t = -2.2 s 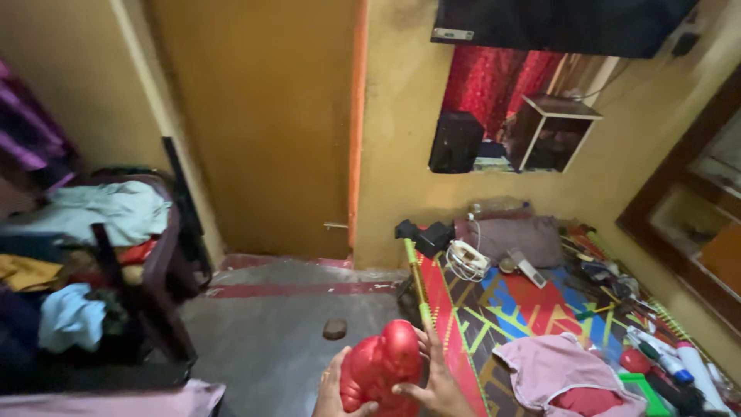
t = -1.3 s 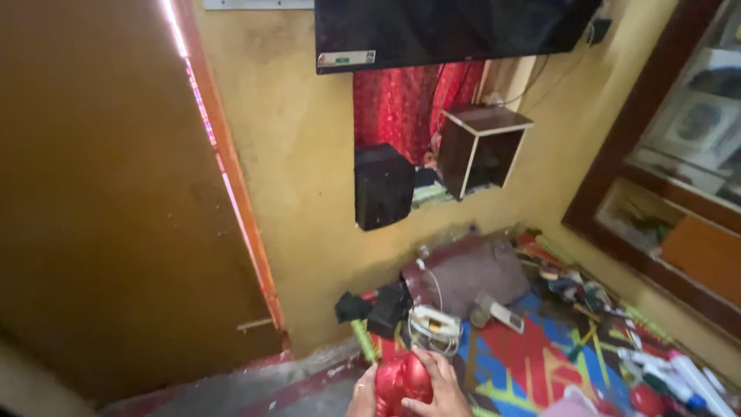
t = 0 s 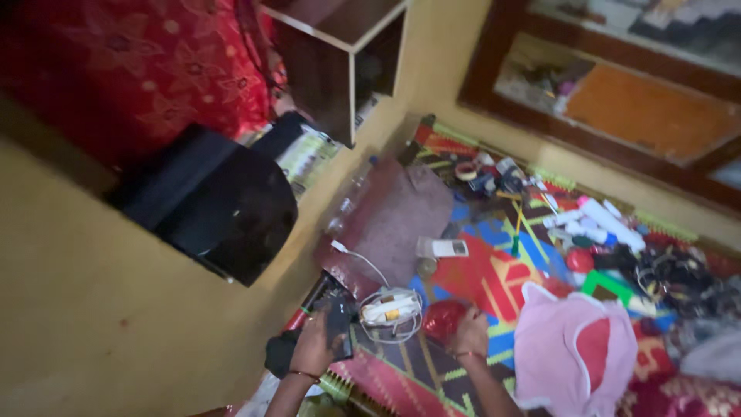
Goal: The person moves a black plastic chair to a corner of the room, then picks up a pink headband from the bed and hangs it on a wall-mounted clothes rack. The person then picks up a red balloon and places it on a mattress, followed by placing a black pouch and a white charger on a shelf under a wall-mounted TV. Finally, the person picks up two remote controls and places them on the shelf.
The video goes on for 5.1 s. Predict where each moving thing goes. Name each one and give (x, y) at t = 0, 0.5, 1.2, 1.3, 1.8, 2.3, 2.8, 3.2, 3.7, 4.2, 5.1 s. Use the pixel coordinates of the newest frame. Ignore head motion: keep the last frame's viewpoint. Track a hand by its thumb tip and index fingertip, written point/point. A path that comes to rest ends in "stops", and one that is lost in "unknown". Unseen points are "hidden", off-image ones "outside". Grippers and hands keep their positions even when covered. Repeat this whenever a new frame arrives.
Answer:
shiny red balloon-like object: (446, 323) (449, 314) (456, 304) (456, 304) (456, 304) (456, 304) hidden hidden hidden hidden hidden
small black boxy case: (338, 328) (325, 323) (334, 317) (336, 320) (339, 318) (358, 332) (345, 327) (336, 350) (266, 340) (383, 333) (376, 340)
left hand: (342, 336)/(326, 304) (347, 348)/(333, 321) (324, 342)/(306, 330) (324, 355)/(305, 344) (319, 386)/(292, 378) (338, 344)/(324, 342) (351, 355)/(292, 318) outside/(285, 359) (279, 366)/(188, 365) (381, 405)/(318, 307) (383, 400)/(366, 324)
right hand: (448, 338)/(472, 307) (439, 325)/(472, 293) (353, 345)/(353, 310) (334, 348)/(329, 320) (334, 345)/(361, 323) (384, 335)/(368, 319) (385, 319)/(378, 281) (407, 260)/(399, 246) (444, 249)/(426, 264) (353, 333)/(350, 318) (362, 311)/(374, 295)

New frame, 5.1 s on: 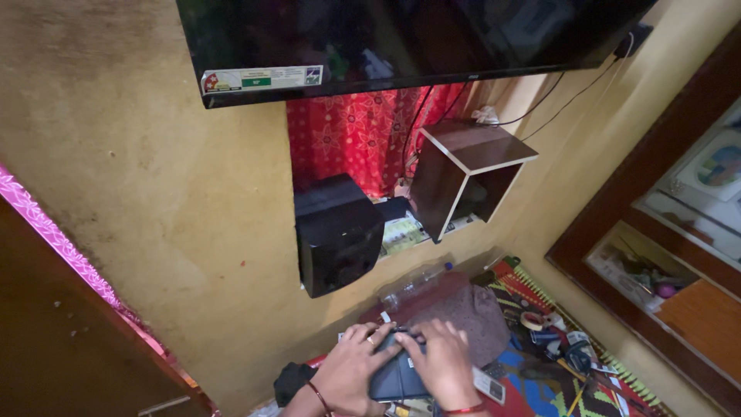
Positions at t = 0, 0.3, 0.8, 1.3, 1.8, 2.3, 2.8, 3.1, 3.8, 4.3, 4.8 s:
small black boxy case: (397, 371) (402, 371) (398, 363) (405, 361) (401, 354) (386, 342) (386, 340) (385, 339) (390, 324) (385, 304) (390, 306)
left hand: (384, 408)/(400, 345) (386, 409)/(399, 348) (390, 395)/(396, 345) (390, 396)/(395, 348) (389, 381)/(391, 337) (384, 377)/(383, 325) (385, 376)/(382, 325) (388, 376)/(383, 327) (392, 367)/(378, 312) (378, 348)/(365, 282) (382, 335)/(373, 288)
right hand: (401, 336)/(413, 332) (400, 337)/(410, 341) (409, 335)/(418, 329) (412, 337)/(420, 334) (411, 328)/(419, 326) (392, 317)/(400, 312) (397, 313)/(400, 305) (400, 313)/(401, 305) (405, 312)/(417, 299) (407, 349)/(386, 326) (412, 342)/(406, 318)

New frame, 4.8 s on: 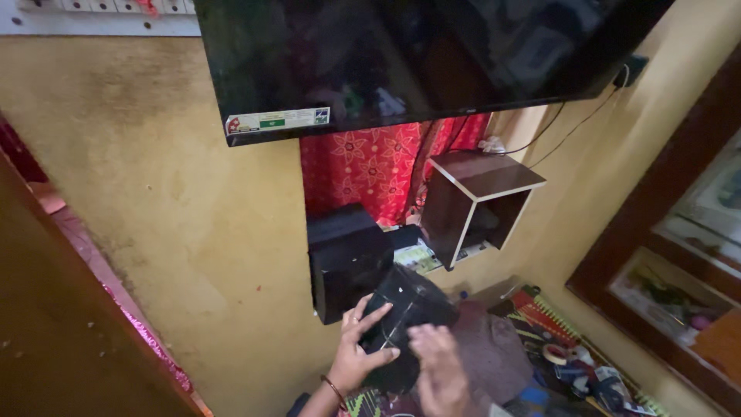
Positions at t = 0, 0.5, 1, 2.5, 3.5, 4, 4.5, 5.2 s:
small black boxy case: (403, 328) (385, 266) (361, 219) (326, 188) (325, 187) (323, 178) stops
left hand: (395, 356)/(387, 309) (362, 271)/(379, 267) (344, 235)/(359, 231) (326, 281)/(314, 254) (344, 250)/(325, 233) (340, 249)/(320, 234) (375, 292)/(376, 270) (379, 385)/(393, 367)
right hand: (424, 363)/(417, 338) (430, 304)/(440, 269) (392, 259)/(408, 246) (336, 235)/(349, 207) (350, 247)/(343, 224) (368, 273)/(366, 254) outside/(461, 402) outside/(414, 407)

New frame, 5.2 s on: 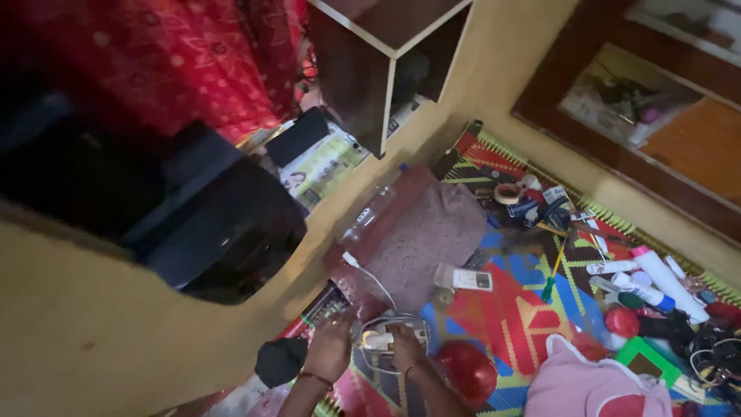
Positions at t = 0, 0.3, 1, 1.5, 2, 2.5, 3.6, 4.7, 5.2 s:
small round plug-in device with white plug: (442, 298) (444, 298) (446, 308) (397, 257) (205, 143) (184, 128) (159, 130) stops
left hand: (344, 337)/(353, 311) (350, 338)/(356, 314) (364, 338)/(370, 317) (283, 267)/(283, 240) (270, 232)/(236, 197) (272, 231)/(240, 197) (270, 234)/(238, 201) (267, 225)/(237, 203) (268, 220)/(239, 194)
right hand: (390, 339)/(387, 319) (420, 310)/(424, 288) (433, 308)/(451, 291) (405, 257)/(406, 243) (208, 138)/(243, 119) (201, 131)/(228, 107) (380, 204)/(378, 204) (391, 339)/(386, 330) (386, 343)/(385, 323)

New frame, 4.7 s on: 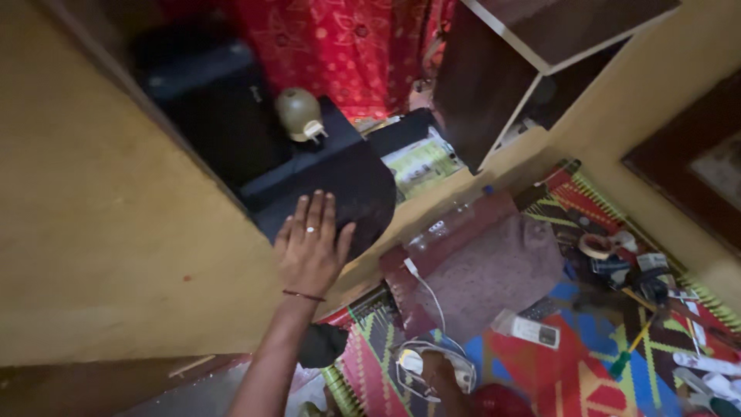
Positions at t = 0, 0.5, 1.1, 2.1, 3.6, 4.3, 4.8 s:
white clothes iron with cord: (435, 367) (416, 374) outside outside hidden hidden outside
left hand: (350, 225)/(328, 196) (351, 220)/(332, 187) outside/(354, 365) unknown
right hand: (421, 363)/(418, 352) (418, 367)/(421, 346) (481, 413)/(482, 371) outside unknown

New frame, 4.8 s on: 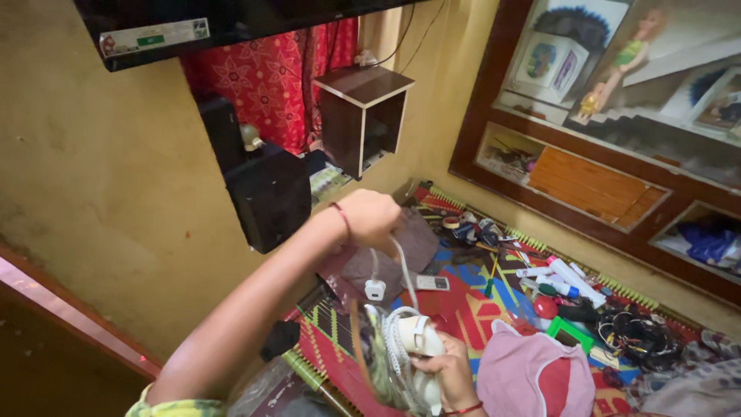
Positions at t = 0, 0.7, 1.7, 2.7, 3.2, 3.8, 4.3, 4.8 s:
white clothes iron with cord: (397, 357) (468, 309) (409, 342) (412, 374) (405, 371) (403, 368) (406, 369) (400, 379)
left hand: (395, 264)/(387, 238) (390, 354)/(386, 353) (400, 295)/(397, 287) (406, 344)/(401, 335) (402, 331)/(403, 327) (388, 354)/(392, 342) (384, 351)/(384, 337) (378, 374)/(388, 351)
right hand: (419, 363)/(410, 336) (482, 325)/(489, 304) (437, 372)/(430, 334) (411, 382)/(404, 365) (405, 375)/(401, 367) (396, 373)/(392, 364) (394, 377)/(381, 360) (388, 378)/(385, 359)

